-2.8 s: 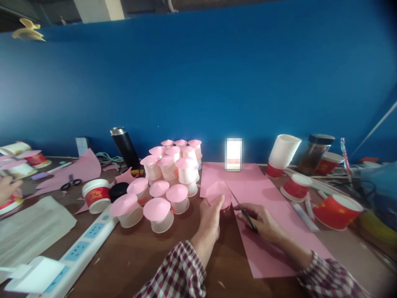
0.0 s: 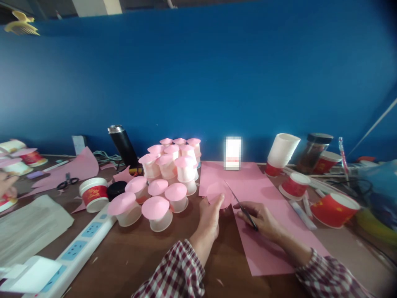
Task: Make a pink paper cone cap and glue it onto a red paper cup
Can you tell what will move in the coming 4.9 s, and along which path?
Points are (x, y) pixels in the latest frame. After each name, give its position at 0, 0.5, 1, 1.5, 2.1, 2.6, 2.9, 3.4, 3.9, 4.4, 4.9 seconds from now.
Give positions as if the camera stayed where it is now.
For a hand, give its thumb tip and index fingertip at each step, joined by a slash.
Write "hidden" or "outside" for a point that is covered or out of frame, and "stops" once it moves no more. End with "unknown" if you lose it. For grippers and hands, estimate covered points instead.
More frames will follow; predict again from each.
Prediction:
black-handled scissors: (243, 209) (243, 209) (242, 209) (243, 209) (244, 209) (244, 209) (243, 208) (243, 209) (243, 209) (247, 202) (246, 206)
right hand: (237, 212)/(232, 209) (237, 212)/(232, 210) (236, 213)/(232, 211) (237, 213)/(233, 211) (238, 212)/(234, 209) (237, 212)/(234, 209) (237, 212)/(233, 209) (236, 212)/(233, 210) (236, 212)/(233, 211) (247, 202)/(237, 202) (241, 206)/(237, 197)

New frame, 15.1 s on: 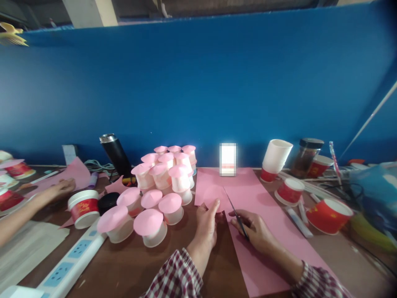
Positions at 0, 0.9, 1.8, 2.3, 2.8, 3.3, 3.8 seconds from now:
black-handled scissors: (238, 216) (237, 217) (245, 209) (250, 206) (250, 205) (239, 214) (239, 214)
pink paper circle: (215, 199) (213, 198) (214, 198) (230, 209) (229, 205) (220, 202) (221, 201)
left hand: (222, 198)/(216, 204) (217, 197)/(213, 204) (221, 199)/(217, 201) (235, 208)/(233, 205) (234, 207)/(231, 205) (227, 203)/(220, 205) (227, 203)/(221, 207)
right hand: (230, 221)/(228, 216) (229, 222)/(227, 217) (238, 211)/(235, 205) (239, 212)/(241, 199) (241, 209)/(241, 199) (234, 217)/(230, 208) (233, 217)/(228, 211)

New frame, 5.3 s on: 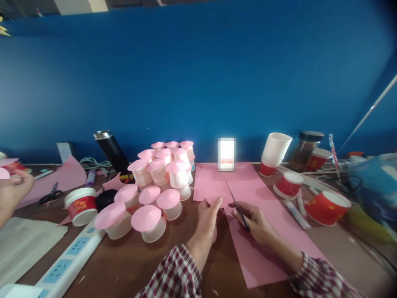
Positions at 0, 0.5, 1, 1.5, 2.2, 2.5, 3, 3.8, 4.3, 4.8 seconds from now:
black-handled scissors: (238, 209) (238, 208) (238, 209) (237, 209) (246, 199) (249, 197) (246, 199) (236, 208) stops
pink paper circle: (218, 195) (216, 193) (215, 193) (213, 191) (218, 194) (229, 200) (228, 198) (219, 193) stops
left hand: (224, 196)/(218, 198) (223, 195)/(218, 199) (219, 194)/(217, 198) (217, 194)/(215, 197) (222, 195)/(219, 198) (233, 202)/(233, 201) (235, 203)/(233, 202) (227, 199)/(222, 202) stops
right hand: (232, 208)/(229, 206) (231, 209)/(228, 206) (230, 211)/(228, 208) (230, 212)/(228, 208) (239, 202)/(236, 198) (239, 204)/(240, 194) (237, 205)/(239, 194) (231, 210)/(228, 205) stops

